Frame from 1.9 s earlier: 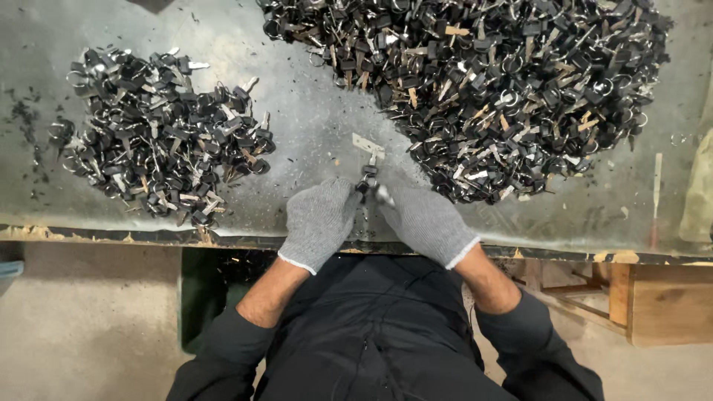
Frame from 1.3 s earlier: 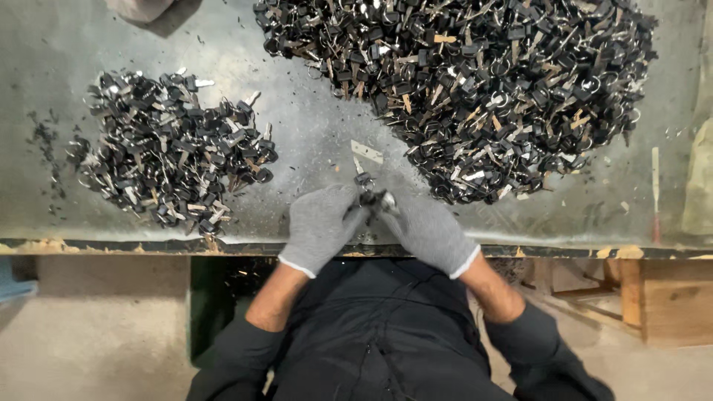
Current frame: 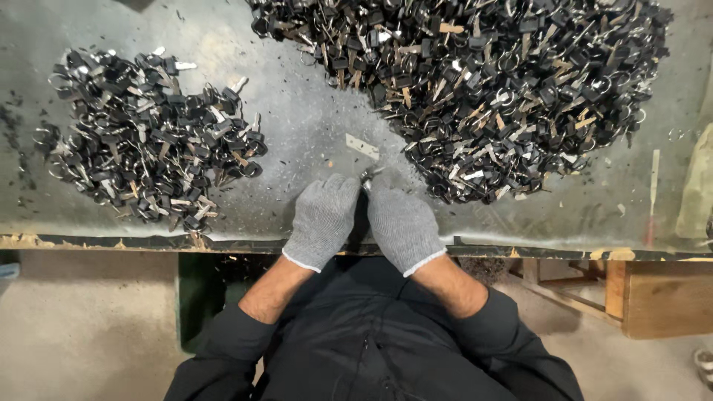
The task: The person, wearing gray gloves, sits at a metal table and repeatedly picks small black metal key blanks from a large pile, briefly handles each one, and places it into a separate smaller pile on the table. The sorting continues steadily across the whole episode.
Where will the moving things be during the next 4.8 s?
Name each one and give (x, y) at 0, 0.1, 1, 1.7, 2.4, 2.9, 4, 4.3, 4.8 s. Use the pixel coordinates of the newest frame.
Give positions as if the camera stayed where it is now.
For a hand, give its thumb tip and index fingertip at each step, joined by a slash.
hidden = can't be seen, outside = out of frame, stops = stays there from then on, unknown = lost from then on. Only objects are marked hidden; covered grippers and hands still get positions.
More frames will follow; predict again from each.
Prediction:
small metal trimming blade: (368, 185) (367, 182) (364, 184) (368, 193) (371, 186) (372, 186) (376, 192) (370, 178) (376, 173)
black-headed keys on ring: hidden hidden hidden hidden hidden (329, 61) (363, 157) (364, 162) (369, 155)
left hand: (350, 196)/(355, 186) (349, 195)/(354, 179) (348, 192)/(357, 169) (349, 203)/(350, 194) (347, 69)/(333, 53) (347, 65)/(330, 34) (358, 181)/(356, 159) (353, 186)/(356, 174) (354, 179)/(358, 154)
right hand: (377, 198)/(388, 180) (371, 197)/(385, 186) (366, 195)/(375, 178) (361, 217)/(370, 202) (372, 201)/(383, 184) (370, 200)/(382, 185) (371, 209)/(376, 181) (367, 196)/(383, 171) (378, 192)/(387, 178)

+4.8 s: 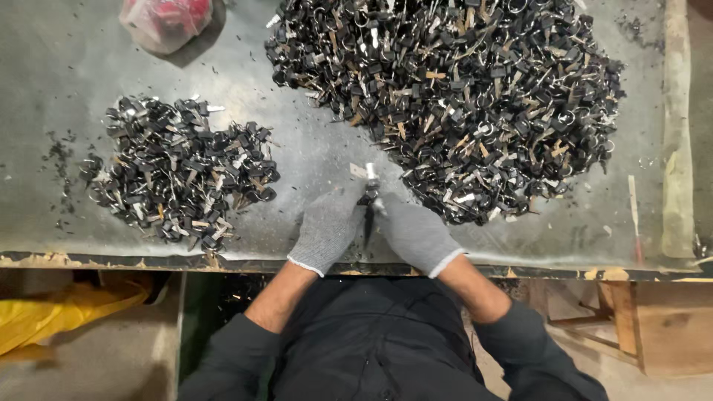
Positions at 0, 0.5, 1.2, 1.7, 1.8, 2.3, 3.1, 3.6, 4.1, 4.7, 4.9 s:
small metal trimming blade: (378, 203) (374, 201) (368, 214) (377, 216) (373, 222) (376, 214) (373, 228) (371, 241) (380, 212) (369, 208) (366, 204)
black-headed keys on ring: (371, 186) (367, 191) (371, 189) (380, 201) (371, 199) (376, 203) (368, 214) (365, 202) (365, 200) (363, 198) (368, 193)
left hand: (357, 209)/(361, 186) (359, 214)/(361, 197) (353, 218)/(364, 198) (355, 212)/(352, 207) (360, 210)/(357, 196) (356, 225)/(361, 216) (358, 228)/(354, 224) (342, 208)/(346, 180) (358, 212)/(358, 201) (353, 214)/(353, 209) (353, 211)/(358, 195)
right hand: (380, 220)/(388, 208) (370, 221)/(384, 210) (372, 228)/(379, 213) (383, 227)/(394, 224) (388, 229)/(392, 220) (381, 218)/(393, 210) (378, 236)/(388, 222) (378, 258)/(384, 218) (380, 227)/(392, 208) (375, 212)/(385, 209) (373, 216)/(378, 211)

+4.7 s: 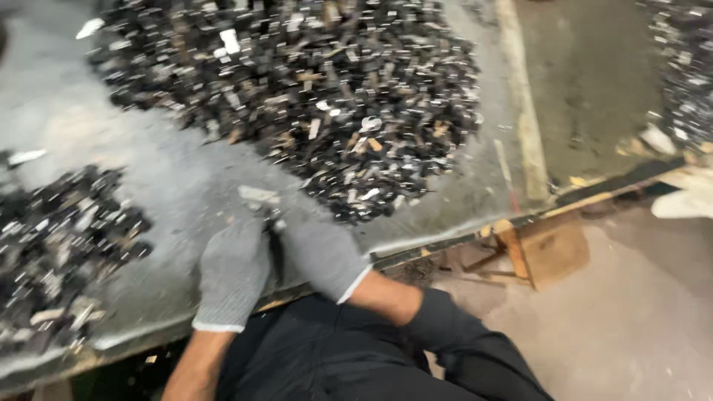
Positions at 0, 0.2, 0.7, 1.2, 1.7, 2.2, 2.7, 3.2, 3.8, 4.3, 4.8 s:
small metal trimming blade: (278, 225) (274, 220) (277, 222) (268, 230) (269, 225) (274, 236) (278, 226) (280, 245) (273, 222) (277, 234) (276, 228)
black-headed keys on ring: (269, 215) (273, 209) (266, 211) (263, 210) (256, 212) (265, 235) (272, 224) (266, 220) (264, 213) stops
left hand: (263, 236)/(261, 230) (261, 232)/(262, 214) (258, 232)/(256, 216) (254, 242)/(263, 220) (258, 239)/(254, 225) (264, 247)/(258, 246) (264, 246)/(257, 243) (264, 232)/(259, 211) (258, 238)/(256, 224) stops
right hand: (285, 227)/(295, 220) (286, 231)/(290, 224) (290, 227)/(294, 212) (285, 233)/(286, 226) (281, 232)/(286, 218) (276, 250)/(281, 235) (284, 243)/(290, 234) (284, 255)/(282, 225) (273, 243)/(278, 224) (287, 246)/(294, 226) (287, 239)/(294, 226)

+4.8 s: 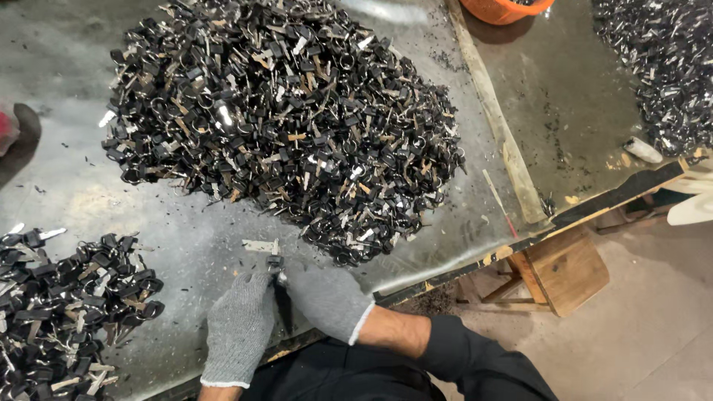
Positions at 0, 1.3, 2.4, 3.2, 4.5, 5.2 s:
small metal trimming blade: (282, 277) (275, 280) (289, 275) (307, 275) (292, 271) (288, 278)
black-headed keys on ring: (274, 263) (266, 259) (276, 265) (136, 323) stops
black-headed keys on ring: hidden hidden hidden hidden (284, 273) (270, 267)
left hand: (266, 291)/(264, 274) (264, 292)/(266, 268) (278, 293)/(267, 301) (288, 214)/(267, 198) (274, 290)/(273, 266) (275, 293)/(273, 281)
right hand: (293, 287)/(299, 273) (284, 283)/(288, 266) (295, 297)/(299, 273) (295, 293)/(299, 250) (288, 288)/(292, 252) (298, 293)/(296, 258)

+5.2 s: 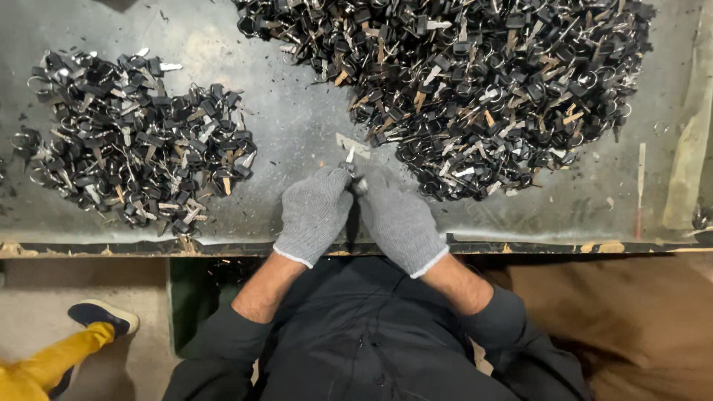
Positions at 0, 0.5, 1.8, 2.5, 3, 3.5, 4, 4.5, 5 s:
small metal trimming blade: (361, 185) (368, 183) (369, 196) (369, 185) (369, 177) (365, 186) (367, 193) (370, 199) (367, 179)
black-headed keys on ring: (349, 168) (361, 166) (367, 171) (242, 167) stops
left hand: (346, 194)/(347, 182) (352, 195)/(356, 181) (352, 197)/(347, 191) (365, 183)/(371, 163) (355, 190)/(353, 177) (349, 195)/(350, 182) (351, 194)/(352, 181) (357, 187)/(353, 153) (349, 188)/(353, 178)
right hand: (366, 202)/(374, 168) (380, 197)/(384, 177) (384, 205)/(383, 169) (380, 209)/(388, 181) (364, 192)/(377, 171) (365, 199)/(370, 169) (373, 202)/(384, 193) (372, 200)/(383, 192) (377, 194)/(384, 177)

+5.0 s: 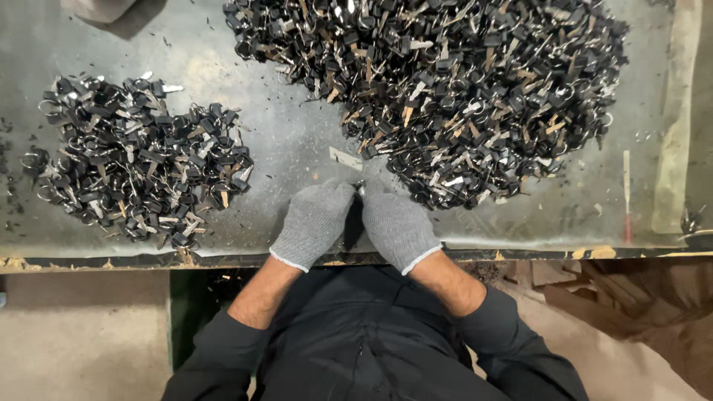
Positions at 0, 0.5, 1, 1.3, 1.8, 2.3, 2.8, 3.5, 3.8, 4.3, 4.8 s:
small metal trimming blade: (362, 192) (366, 197) (354, 197) (365, 198) (372, 176) (358, 203) (365, 196) (369, 201) (368, 206) (366, 201) (357, 184)
black-headed keys on ring: (358, 186) (353, 181) (350, 180) (355, 183) (349, 184) (353, 179) (360, 187) (252, 177) stops
black-headed keys on ring: hidden hidden hidden hidden hidden hidden hidden (376, 144) (349, 174) (351, 181) (349, 176)
left hand: (345, 200)/(348, 190) (342, 200)/(346, 174) (337, 198)/(350, 179) (344, 198)/(345, 175) (343, 201)/(339, 179) (341, 199)/(345, 178) (341, 208)/(350, 190) (361, 160)/(369, 146) (347, 190)/(347, 178) (343, 199)/(341, 176) (341, 204)/(350, 185)
right hand: (373, 205)/(379, 189) (368, 203)/(382, 192) (355, 207)/(359, 200) (374, 208)/(380, 197) (362, 189)/(374, 173) (371, 214)/(371, 192) (375, 206)/(385, 193) (370, 218)/(380, 179) (370, 221)/(376, 199) (360, 214)/(371, 188) (372, 211)/(372, 184)

